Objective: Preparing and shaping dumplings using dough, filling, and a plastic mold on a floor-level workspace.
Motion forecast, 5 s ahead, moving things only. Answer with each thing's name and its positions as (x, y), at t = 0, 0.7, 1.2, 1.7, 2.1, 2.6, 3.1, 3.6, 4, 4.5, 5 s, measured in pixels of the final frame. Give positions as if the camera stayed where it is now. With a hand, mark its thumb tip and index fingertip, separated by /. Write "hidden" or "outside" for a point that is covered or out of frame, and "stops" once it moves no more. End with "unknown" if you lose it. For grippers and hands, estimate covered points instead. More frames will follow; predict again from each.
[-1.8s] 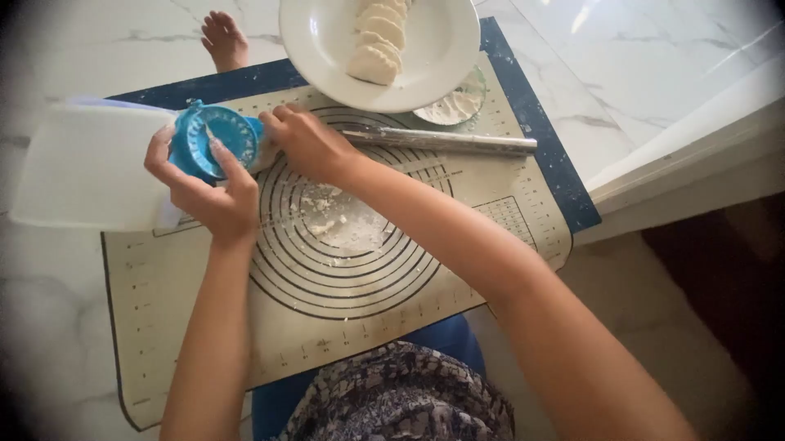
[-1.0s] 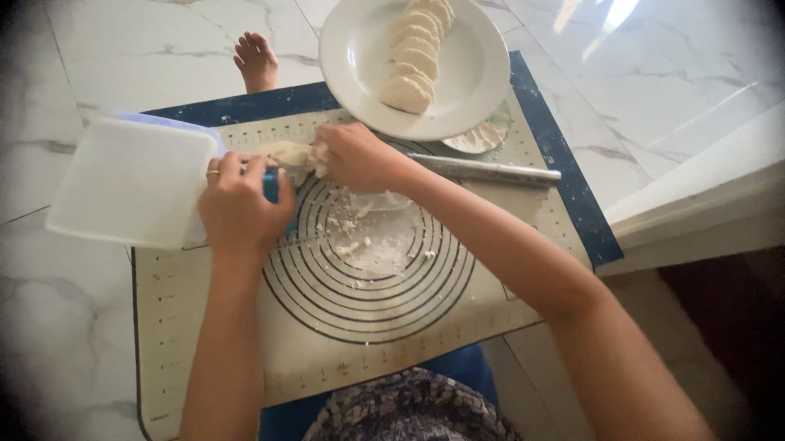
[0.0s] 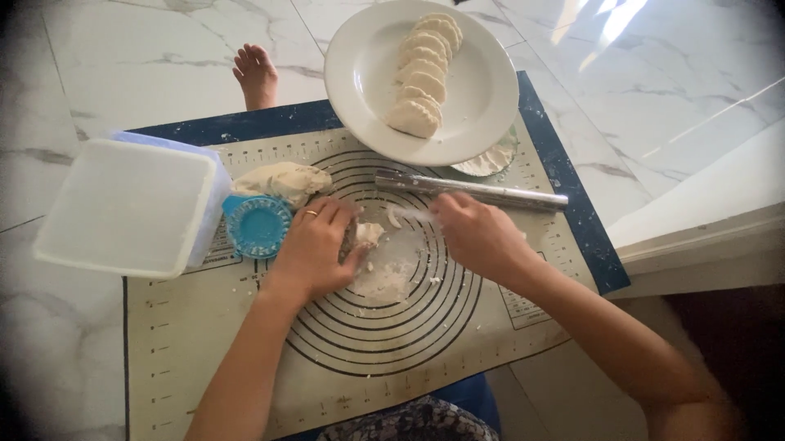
small piece of dough: (368, 233) (360, 253) (352, 265) (344, 258) (345, 258) (321, 235) (328, 257) (344, 261) (365, 263) (421, 278) (360, 307)
clear plastic spoon: (415, 216) (449, 224) stops
left hand: (368, 248)/(356, 213) (303, 234)/(325, 191) (286, 201)/(297, 175) (292, 199)/(298, 180) (288, 199)/(296, 181) (286, 195)/(287, 176) (300, 197)/(290, 176) (307, 204)/(299, 185) (312, 200)/(303, 181) (319, 206)/(311, 189) (318, 215)/(317, 191)
right hand: (438, 218)/(435, 214) (388, 239)/(380, 238) (356, 279)/(340, 244) (349, 256)/(341, 258) (354, 253)/(345, 258) (318, 232)/(315, 232) (343, 262)/(329, 263) (354, 256)/(339, 256) (377, 263)/(367, 267) (438, 278)/(424, 283) (385, 302)/(361, 307)

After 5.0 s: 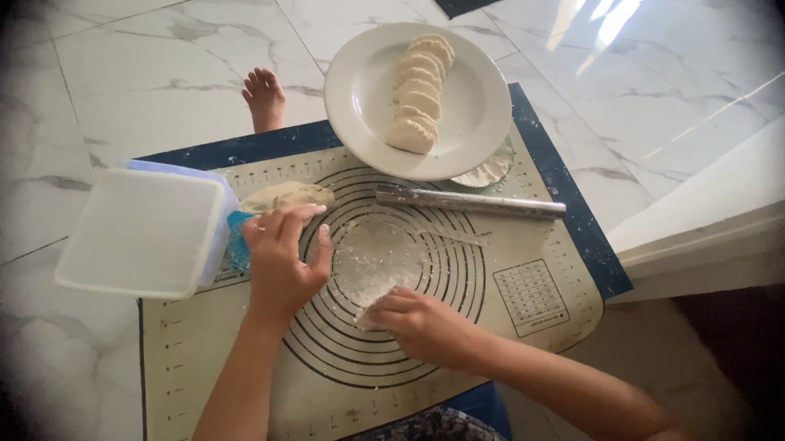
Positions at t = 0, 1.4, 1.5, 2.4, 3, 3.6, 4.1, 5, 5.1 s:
small piece of dough: (365, 321) (380, 253) (379, 253) (368, 245) (382, 257) (379, 251) (380, 248) (382, 261) (384, 261)
left hand: (322, 233)/(320, 210) (389, 275)/(361, 222) (392, 276)/(362, 224) (369, 251)/(357, 229) (371, 268)/(367, 246) (372, 256)/(368, 251) (375, 259)/(368, 255) (377, 270)/(370, 260) (379, 270)/(371, 262)
right hand: (390, 315)/(367, 321) (387, 268)/(374, 241) (384, 265)/(374, 244) (390, 257)/(372, 247) (389, 265)/(385, 251) (392, 249)/(380, 243) (398, 262)/(385, 253) stops

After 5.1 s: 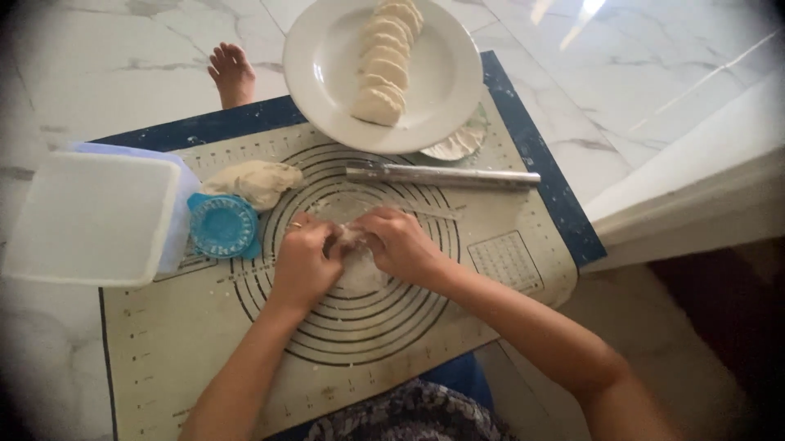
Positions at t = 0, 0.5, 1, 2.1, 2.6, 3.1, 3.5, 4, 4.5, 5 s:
left hand: (348, 245)/(339, 236) (347, 241)/(339, 231) (355, 254)/(346, 228) (348, 255)/(344, 236) (348, 246)/(343, 240) (339, 242)/(342, 236) (340, 256)/(333, 202) (344, 246)/(332, 210) (349, 267)/(348, 242) (343, 248)/(347, 247)
right hand: (361, 230)/(354, 226) (379, 255)/(360, 236) (367, 242)/(349, 223) (373, 247)/(365, 238) (361, 244)/(354, 236) (370, 258)/(361, 236) (359, 247)/(347, 233) (358, 235)/(350, 233) (368, 253)/(361, 242) (360, 243)/(357, 238)

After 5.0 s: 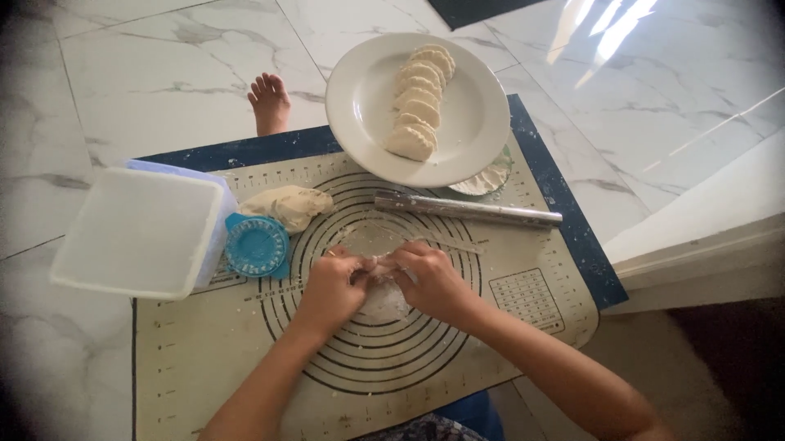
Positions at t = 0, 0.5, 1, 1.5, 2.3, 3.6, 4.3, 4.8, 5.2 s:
small piece of dough: (380, 267) (393, 263) (318, 294) (322, 396) (329, 383) (368, 261) (376, 263) (380, 264) (375, 259)
left hand: (371, 274)/(375, 273) (351, 249)/(342, 222) (308, 219)/(293, 210) (296, 219)/(285, 201) (305, 218)/(285, 202) (365, 279)/(351, 211) (367, 273)/(360, 218) (374, 275)/(370, 259) (367, 267)/(368, 260)
right hand: (388, 270)/(385, 265) (404, 262)/(399, 253) (330, 291)/(326, 288) (351, 378)/(334, 386) (341, 369)/(338, 370) (374, 271)/(365, 252) (394, 268)/(378, 256) (387, 266)/(380, 253) (383, 259)/(377, 254)

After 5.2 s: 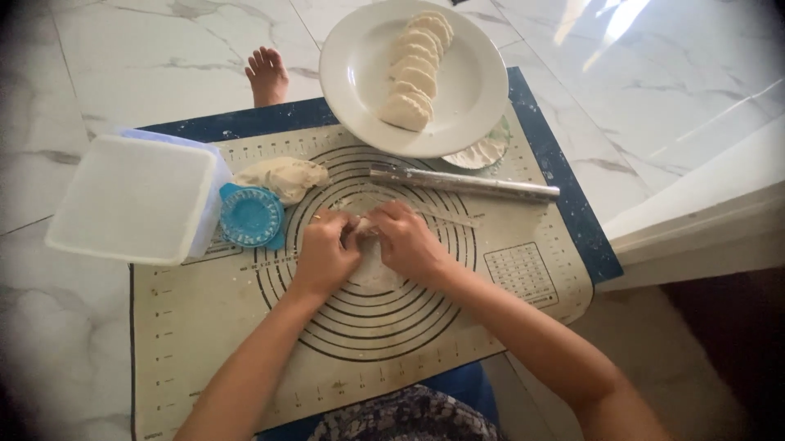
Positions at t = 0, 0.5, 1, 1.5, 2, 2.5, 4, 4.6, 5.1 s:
left hand: (357, 235)/(358, 228) (357, 228)/(356, 218) (357, 242)/(351, 196) (353, 235)/(349, 218) (351, 237)/(352, 231) (352, 233)/(353, 223) stops
right hand: (371, 226)/(366, 222) (380, 234)/(365, 219) (365, 230)/(354, 217) (383, 242)/(362, 223) (373, 232)/(365, 220) (374, 235)/(370, 225) (371, 229)/(354, 215) (365, 237)/(365, 227) (370, 227)/(366, 218)

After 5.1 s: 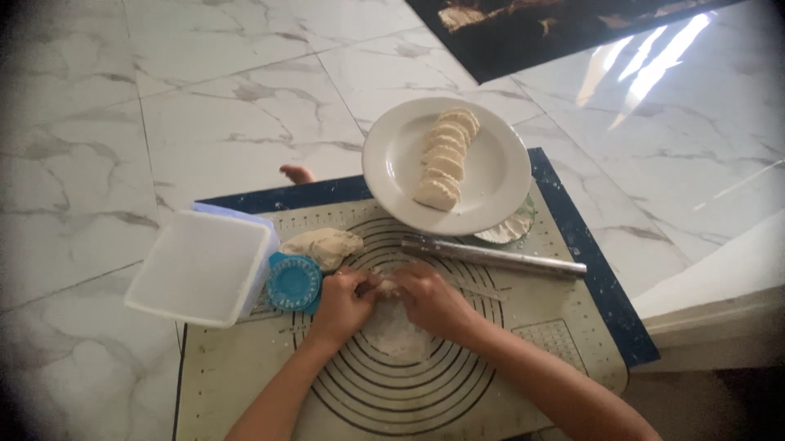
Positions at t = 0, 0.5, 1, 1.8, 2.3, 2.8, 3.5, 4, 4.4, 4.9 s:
left hand: (383, 292)/(377, 287) (379, 290)/(375, 284) (394, 298)/(380, 257) (391, 289)/(380, 266) (390, 289)/(381, 281) (387, 288)/(383, 285) (394, 312)/(380, 268) (392, 301)/(379, 271) (375, 303)/(377, 296) (380, 303)/(377, 296)
right hand: (394, 292)/(391, 282) (396, 302)/(388, 275) (396, 291)/(387, 278) (405, 293)/(393, 279) (401, 295)/(399, 269) (400, 281)/(391, 271) (401, 306)/(394, 282) (396, 298)/(385, 279) (394, 310)/(391, 287) (401, 303)/(404, 293)

